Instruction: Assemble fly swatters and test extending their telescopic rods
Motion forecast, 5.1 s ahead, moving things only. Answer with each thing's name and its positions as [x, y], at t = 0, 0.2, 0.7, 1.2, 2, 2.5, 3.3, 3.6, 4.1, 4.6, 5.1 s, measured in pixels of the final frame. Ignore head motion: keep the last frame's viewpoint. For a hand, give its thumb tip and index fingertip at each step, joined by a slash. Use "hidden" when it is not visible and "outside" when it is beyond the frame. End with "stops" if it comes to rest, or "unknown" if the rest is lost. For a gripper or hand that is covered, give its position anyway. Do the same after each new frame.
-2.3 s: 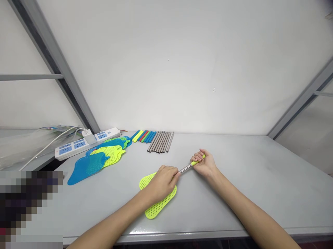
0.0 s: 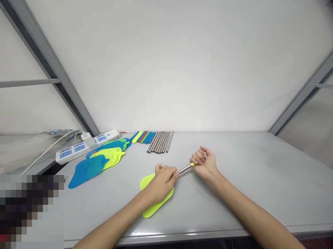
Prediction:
yellow fly swatter with metal rod and yellow grip: [181, 172] [181, 172] [181, 172] [180, 172] [181, 174] [182, 171] [181, 173] [185, 167] [178, 158] [176, 155] [174, 154]
left hand: [179, 172]/[174, 181] [178, 173]/[173, 182] [178, 173]/[175, 181] [177, 172]/[174, 180] [178, 172]/[176, 184] [179, 172]/[176, 182] [179, 171]/[177, 178] [182, 174]/[185, 177] [192, 183]/[195, 182] [164, 158]/[171, 158] [161, 156]/[166, 157]
right hand: [201, 148]/[206, 158] [200, 148]/[206, 158] [201, 149]/[206, 159] [201, 149]/[205, 160] [200, 149]/[204, 161] [200, 146]/[204, 157] [196, 150]/[200, 160] [200, 148]/[203, 156] [205, 147]/[207, 152] [205, 145]/[207, 150] [194, 148]/[193, 149]

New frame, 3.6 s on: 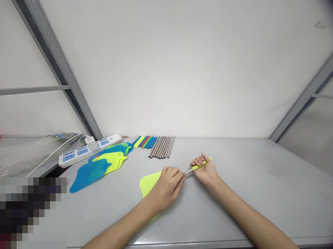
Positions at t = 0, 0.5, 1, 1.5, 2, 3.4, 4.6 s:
yellow fly swatter with metal rod and yellow grip: [186, 173] [179, 164] [178, 161] [175, 160] [177, 159] [195, 146] [196, 148]
left hand: [184, 180]/[187, 183] [194, 189]/[197, 189] [167, 164]/[173, 164] [163, 162]/[168, 162] [168, 163]/[170, 163] [178, 172]/[182, 178] [148, 157]/[152, 152]
right hand: [201, 154]/[205, 162] [207, 153]/[209, 158] [206, 151]/[209, 156] [195, 154]/[195, 155] [192, 155]/[193, 155] [213, 146]/[211, 145] [198, 152]/[196, 153]

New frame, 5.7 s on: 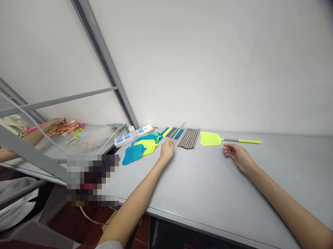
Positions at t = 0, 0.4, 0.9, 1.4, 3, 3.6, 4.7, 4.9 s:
telescopic metal rod: [177, 132] [207, 145] [221, 149] [222, 151] [227, 143] [229, 139] [232, 141] [231, 142]
blue mesh swatter head: [134, 154] [134, 154] [134, 154] [138, 152] [185, 144] [193, 148] [193, 155] [194, 156]
left hand: [170, 139]/[173, 143] [196, 151]/[198, 158] [164, 139]/[162, 137] [149, 144]/[136, 143] [181, 138]/[179, 139] [186, 142]/[186, 143] [189, 146]/[190, 145] [190, 147]/[191, 146]
right hand: [228, 145]/[225, 145] [215, 146]/[209, 145] [220, 146]/[215, 149] [221, 147]/[215, 148] [229, 140]/[220, 139] [234, 137]/[224, 136] [238, 137]/[227, 141] [238, 137]/[228, 142]

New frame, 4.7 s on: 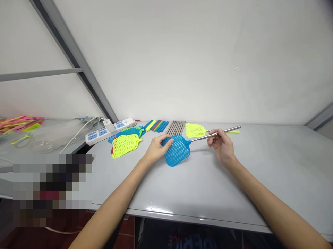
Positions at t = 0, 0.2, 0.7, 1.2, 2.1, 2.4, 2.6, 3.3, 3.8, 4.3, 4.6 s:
telescopic metal rod: [215, 134] [215, 135] [210, 137] [211, 136] [208, 137] [209, 142] [211, 143] [215, 142] [214, 143] stops
blue mesh swatter head: [177, 150] [178, 151] [176, 155] [175, 154] [173, 155] [173, 156] [173, 157] [175, 147] [174, 148] stops
right hand: [221, 129]/[211, 134] [221, 129]/[212, 135] [215, 131]/[209, 135] [215, 131]/[208, 135] [212, 134]/[204, 137] [211, 133]/[206, 141] [208, 135]/[203, 143] [213, 134]/[209, 141] [207, 140]/[208, 151] [206, 142]/[207, 152] [206, 143]/[207, 152]

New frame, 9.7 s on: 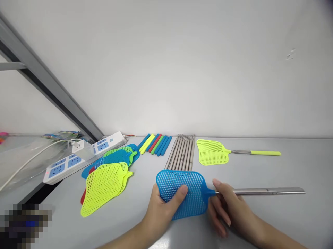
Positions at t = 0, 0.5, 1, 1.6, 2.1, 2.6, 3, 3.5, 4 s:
telescopic metal rod: [259, 192] [249, 184] [258, 148] [235, 153] [241, 150] [235, 152] [236, 159] [245, 143] [254, 144]
blue mesh swatter head: [184, 194] [185, 194] [213, 201] [272, 217] [287, 206] [285, 216] [293, 213] [323, 133] outside
blue handle grip: [144, 142] [144, 142] [144, 142] [145, 139] [148, 128] [176, 147] [181, 150] [189, 163] [191, 169]
left hand: [185, 188]/[182, 182] [185, 187]/[179, 183] [161, 148]/[165, 152] [143, 141]/[138, 147] [149, 134]/[150, 135] [177, 154]/[176, 155] [181, 157]/[181, 158] [190, 168]/[190, 168] [194, 172]/[193, 182]
right hand: [215, 182]/[231, 224] [212, 180]/[215, 211] [226, 159]/[223, 163] [229, 154]/[214, 163] [241, 146]/[221, 152] [236, 148]/[217, 155] [235, 149]/[223, 141] [250, 148]/[237, 139] [254, 139]/[236, 140]

